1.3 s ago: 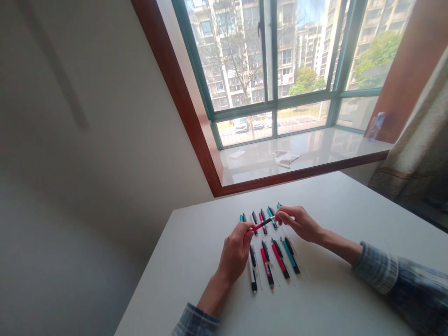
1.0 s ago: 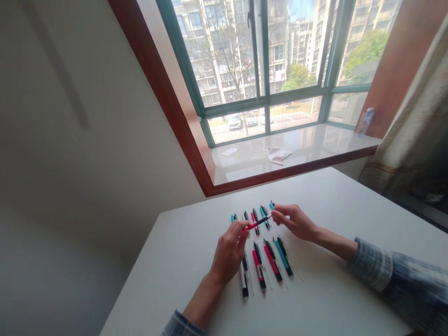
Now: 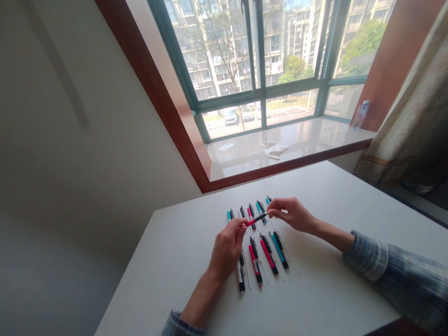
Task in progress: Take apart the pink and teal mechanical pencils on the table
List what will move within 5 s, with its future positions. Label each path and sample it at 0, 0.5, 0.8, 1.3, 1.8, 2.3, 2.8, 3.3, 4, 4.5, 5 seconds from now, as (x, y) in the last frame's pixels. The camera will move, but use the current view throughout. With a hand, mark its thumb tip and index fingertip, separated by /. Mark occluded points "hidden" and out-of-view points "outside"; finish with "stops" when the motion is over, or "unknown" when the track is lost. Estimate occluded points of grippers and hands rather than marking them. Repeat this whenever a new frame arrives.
pink pen barrel: (249, 223) (249, 223) (249, 223) (248, 224) (248, 224) (238, 222) (239, 223) (244, 224) (251, 228) stops
black pen grip section: (259, 217) (259, 217) (259, 218) (259, 218) (258, 217) (245, 210) (249, 214) (255, 217) (264, 221) stops
silver pen tip cone: (267, 214) (266, 213) (267, 213) (266, 214) (267, 212) (274, 212) (281, 228) stops
left hand: (246, 227)/(251, 226) (246, 227)/(251, 226) (245, 227)/(250, 227) (246, 227)/(251, 226) (245, 226)/(250, 225) (239, 224)/(240, 223) (241, 225)/(243, 225) (245, 228)/(248, 226) (254, 231)/(257, 228) stops
right hand: (268, 213)/(268, 216) (268, 212)/(266, 214) (269, 214)/(268, 214) (268, 215)/(265, 214) (270, 214)/(269, 211) (277, 213)/(274, 214) (284, 230)/(282, 232) (275, 221)/(279, 220) (268, 221)/(271, 223) (268, 220)/(268, 220) (268, 220)/(268, 220)

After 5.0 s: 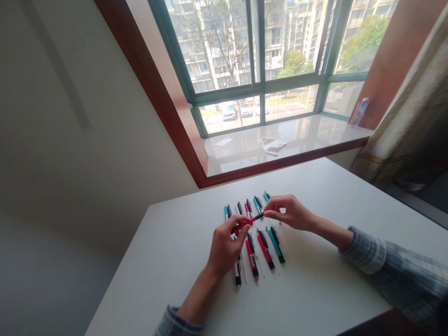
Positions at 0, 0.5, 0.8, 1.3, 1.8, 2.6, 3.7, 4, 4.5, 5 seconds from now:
pink pen barrel: (246, 223) (248, 224) (248, 224) (249, 224) (248, 224) (248, 225) (233, 220) (225, 229) (223, 249) (226, 247)
black pen grip section: (259, 217) (260, 216) (260, 216) (262, 214) (261, 215) (261, 214) (277, 200) (281, 210) (280, 245) (276, 247)
thin pen refill: hidden hidden hidden hidden hidden hidden (233, 204) (228, 213) (229, 234) (232, 234)
left hand: (250, 226)/(253, 224) (250, 226)/(253, 224) (251, 226)/(254, 224) (250, 227)/(254, 221) (251, 227)/(255, 222) (252, 227)/(256, 221) (238, 224)/(236, 221) (230, 235)/(230, 231) (225, 257)/(227, 252) (227, 255)/(230, 250)
right hand: (265, 216)/(264, 216) (265, 215)/(263, 213) (265, 215)/(263, 212) (267, 216)/(263, 210) (264, 213)/(264, 215) (265, 213)/(263, 211) (273, 194)/(268, 190) (277, 214)/(278, 206) (275, 248)/(278, 245) (278, 257)/(278, 247)

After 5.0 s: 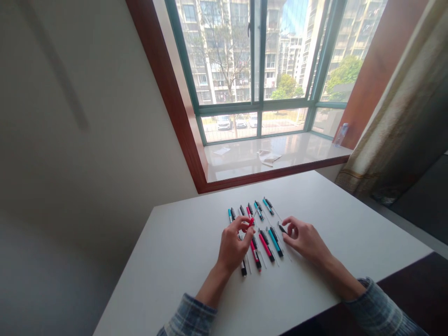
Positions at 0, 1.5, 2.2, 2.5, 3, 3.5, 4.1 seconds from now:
pink pen barrel: (251, 222) (258, 234) (259, 231) stops
thin pen refill: (255, 214) (267, 222) (268, 218) stops
left hand: (253, 227)/(253, 225) (259, 238)/(265, 226) (259, 235)/(265, 224) stops
right hand: (285, 233)/(284, 228) (293, 210)/(289, 207) (287, 220)/(287, 222) stops

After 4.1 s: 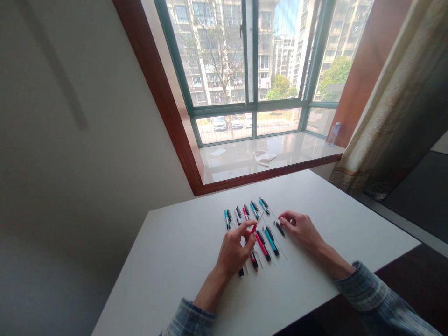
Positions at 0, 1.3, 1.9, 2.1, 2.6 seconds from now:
pink pen barrel: (253, 230) (253, 239) (252, 237) stops
thin pen refill: (260, 217) (264, 229) (285, 226) (283, 226) (286, 233)
right hand: (281, 218)/(279, 222) (264, 227)/(264, 233) (288, 226)/(286, 219) (288, 228)/(285, 223) (296, 242)/(291, 239)

